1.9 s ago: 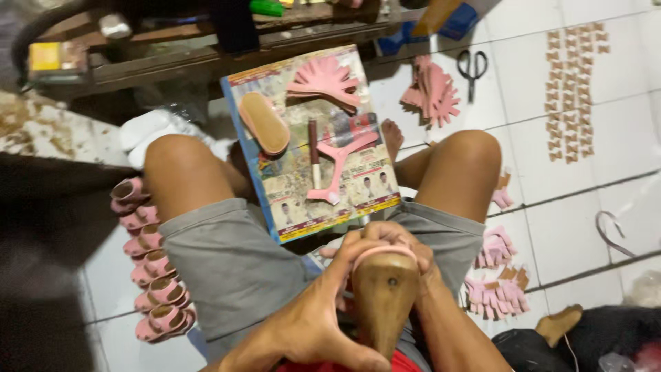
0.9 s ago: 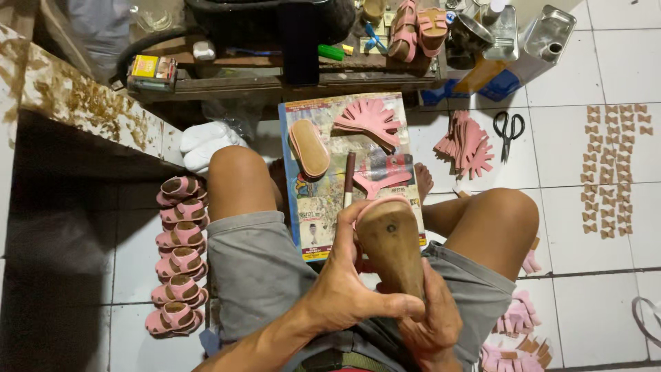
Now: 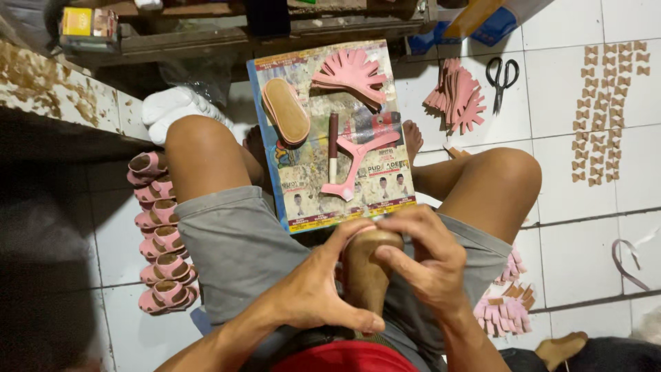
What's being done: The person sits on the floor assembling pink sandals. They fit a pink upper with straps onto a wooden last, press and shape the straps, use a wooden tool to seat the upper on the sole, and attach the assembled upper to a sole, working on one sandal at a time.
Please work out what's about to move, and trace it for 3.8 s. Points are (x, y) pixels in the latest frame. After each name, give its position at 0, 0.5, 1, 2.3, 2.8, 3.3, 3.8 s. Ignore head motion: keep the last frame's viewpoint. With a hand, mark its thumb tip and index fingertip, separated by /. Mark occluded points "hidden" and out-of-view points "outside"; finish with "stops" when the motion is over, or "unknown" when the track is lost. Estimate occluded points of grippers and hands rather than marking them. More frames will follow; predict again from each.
wooden shoe last with insole: (368, 274) (368, 218) (312, 172) (368, 140) (353, 273) (346, 331) (334, 361)
pink fan-shaped sandal upper: (350, 72) (350, 72) (350, 72) (371, 97) (357, 235) (351, 295) (343, 328)
left hand: (375, 328)/(374, 222) (385, 271)/(346, 174) (329, 188)/(300, 144) (388, 160)/(374, 87) (358, 311)/(379, 220) outside/(367, 271) outside/(344, 305)
right hand: (382, 255)/(388, 223) (380, 255)/(404, 225) (347, 149)/(356, 117) (396, 120)/(396, 98) (368, 244)/(375, 198) (363, 305)/(359, 270) (348, 342)/(350, 304)

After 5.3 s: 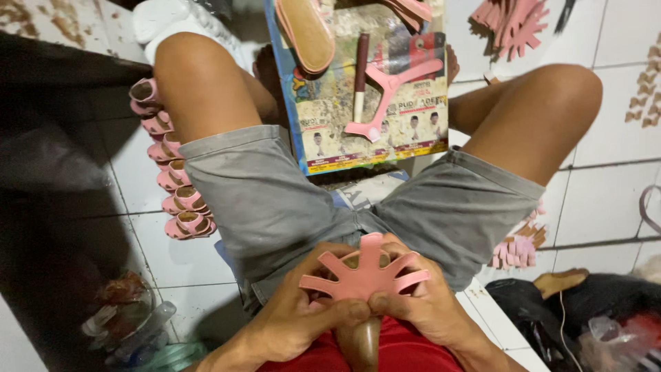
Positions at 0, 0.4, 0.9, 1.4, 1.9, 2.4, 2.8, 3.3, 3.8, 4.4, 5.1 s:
wooden shoe last with insole: (358, 322) (350, 325) (343, 331) (322, 335) (363, 327) (398, 337) (398, 309) (357, 306) (397, 326) (389, 325) (366, 344)
pink fan-shaped sandal upper: (364, 280) (334, 292) (325, 295) (310, 321) (365, 295) (425, 306) (423, 266) (371, 263) (421, 294) (404, 310) (386, 324)
left hand: (359, 310)/(360, 262) (328, 321)/(326, 257) (315, 316)/(317, 262) (292, 342)/(302, 275) (353, 326)/(352, 266) (387, 323)/(373, 296) (363, 263)/(370, 267) (333, 261)/(352, 248) (367, 287)/(372, 294) (368, 320)/(399, 224) (377, 344)/(372, 302)
right hand: (376, 305)/(364, 261) (369, 303)/(363, 293) (373, 294)/(362, 297) (350, 317)/(315, 270) (390, 331)/(375, 244) (441, 334)/(418, 270) (439, 288)/(415, 237) (392, 282)/(374, 234) (444, 309)/(410, 257) (418, 336)/(414, 236) (387, 283)/(400, 291)

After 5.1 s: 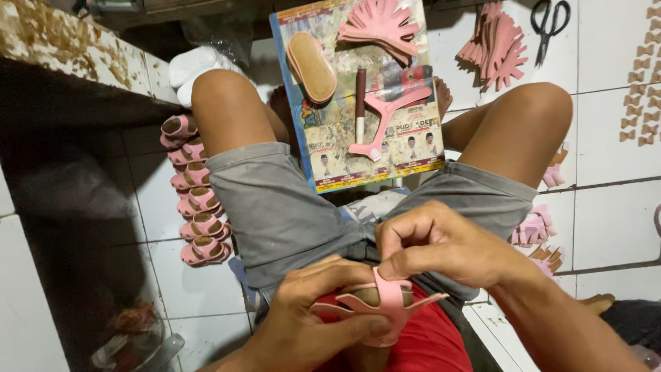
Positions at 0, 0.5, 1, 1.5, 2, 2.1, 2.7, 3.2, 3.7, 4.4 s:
wooden shoe last with insole: (369, 325) (367, 325) (376, 329) (376, 354) (349, 321) (346, 322) (347, 327) (353, 315) (362, 316) (399, 360)
pink fan-shaped sandal upper: (387, 308) (379, 309) (390, 317) (390, 358) (342, 308) (339, 308) (340, 315) (350, 304) (364, 304) (405, 361)
left hand: (379, 325)/(373, 287) (368, 323)/(365, 282) (380, 339)/(377, 296) (369, 368)/(371, 334) (333, 314)/(332, 273) (327, 316)/(328, 276) (326, 324)/(337, 284) (346, 314)/(349, 275) (356, 313)/(362, 273) (374, 360)/(393, 337)
right hand: (386, 269)/(399, 278) (392, 266)/(388, 253) (418, 301)/(407, 288) (401, 355)/(403, 338) (382, 289)/(373, 272) (374, 280)/(371, 275) (365, 281)/(363, 283) (382, 282)/(339, 234) (390, 269)/(393, 272) (421, 363)/(338, 262)

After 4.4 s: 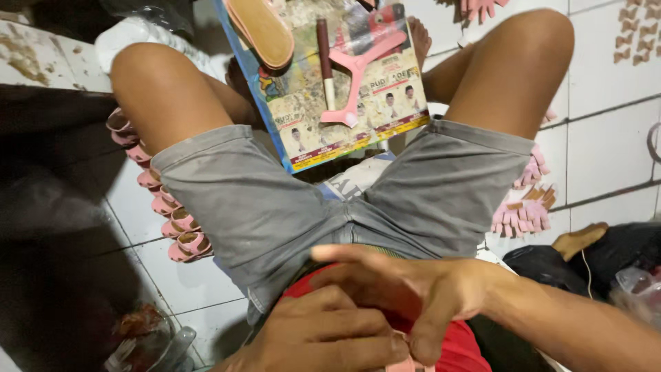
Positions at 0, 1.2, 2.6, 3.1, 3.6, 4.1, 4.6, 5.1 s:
wooden shoe last with insole: (398, 362) (402, 315) (304, 218) (297, 126) (295, 119) (300, 124) stops
pink fan-shaped sandal upper: (405, 362) (411, 312) (288, 179) (293, 108) (289, 108) (295, 110) stops
pink ankle strap piece: hidden hidden hidden (498, 58) (498, 58) (498, 58) (499, 55) (627, 131)
left hand: (371, 364)/(389, 338) (376, 292)/(427, 228) (286, 202)/(302, 160) (309, 119)/(262, 87) (346, 115)/(320, 86) (569, 124)/(563, 119) (547, 131)/(544, 118) (579, 127)/(574, 119)
right hand: (423, 358)/(319, 260) (437, 316)/(414, 263) (358, 179)/(358, 141) (351, 38)/outside (473, 28)/(478, 7) (554, 42)/(567, 33) (504, 34)/(509, 15) (657, 112)/outside

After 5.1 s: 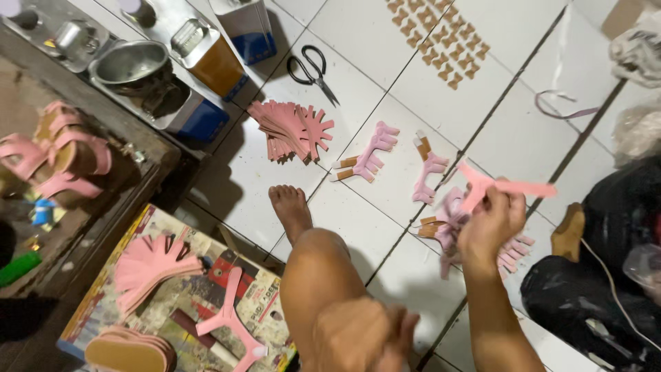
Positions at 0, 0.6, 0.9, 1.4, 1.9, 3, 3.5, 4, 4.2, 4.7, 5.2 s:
pink ankle strap piece: (491, 187) outside outside outside outside outside outside outside outside outside outside
left hand: (410, 313)/(398, 313) outside outside outside outside outside outside outside outside outside outside
right hand: (492, 177)/(496, 172) outside outside outside outside outside outside outside outside outside outside

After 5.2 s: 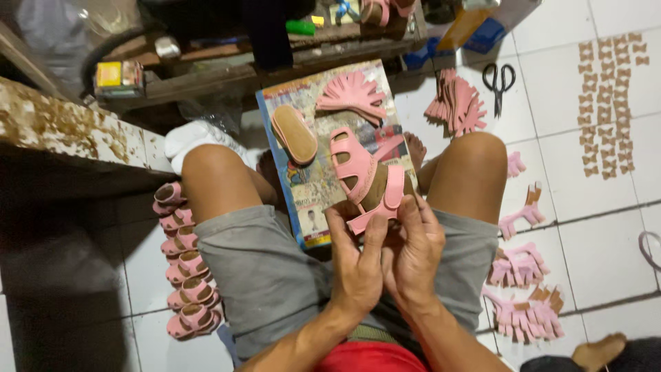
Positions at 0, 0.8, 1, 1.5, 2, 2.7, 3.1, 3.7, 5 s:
wooden shoe last with insole: (370, 184) (272, 230) (273, 228) (275, 231) (283, 235) (296, 262) (300, 259) (327, 207) (287, 216)
pink fan-shaped sandal upper: (353, 165) (271, 249) (272, 245) (274, 246) hidden hidden hidden (327, 231) hidden
pink ankle strap piece: (384, 205) (280, 227) (279, 224) (281, 226) (282, 237) (293, 275) (296, 273) (319, 201) (276, 232)
left hand: (381, 220)/(360, 201) (276, 233)/(272, 227) (274, 237)/(271, 226) (273, 231)/(273, 223) (282, 252)/(277, 235) (286, 286)/(268, 280) (290, 288)/(274, 279) (283, 241)/(323, 215) (276, 243)/(257, 237)
right hand: (412, 204)/(401, 191) (288, 231)/(280, 210) (280, 224)/(280, 216) (278, 221)/(283, 214) (279, 241)/(276, 202) (295, 263)/(286, 233) (292, 241)/(287, 227) (306, 167)/(302, 178) (284, 211)/(273, 190)

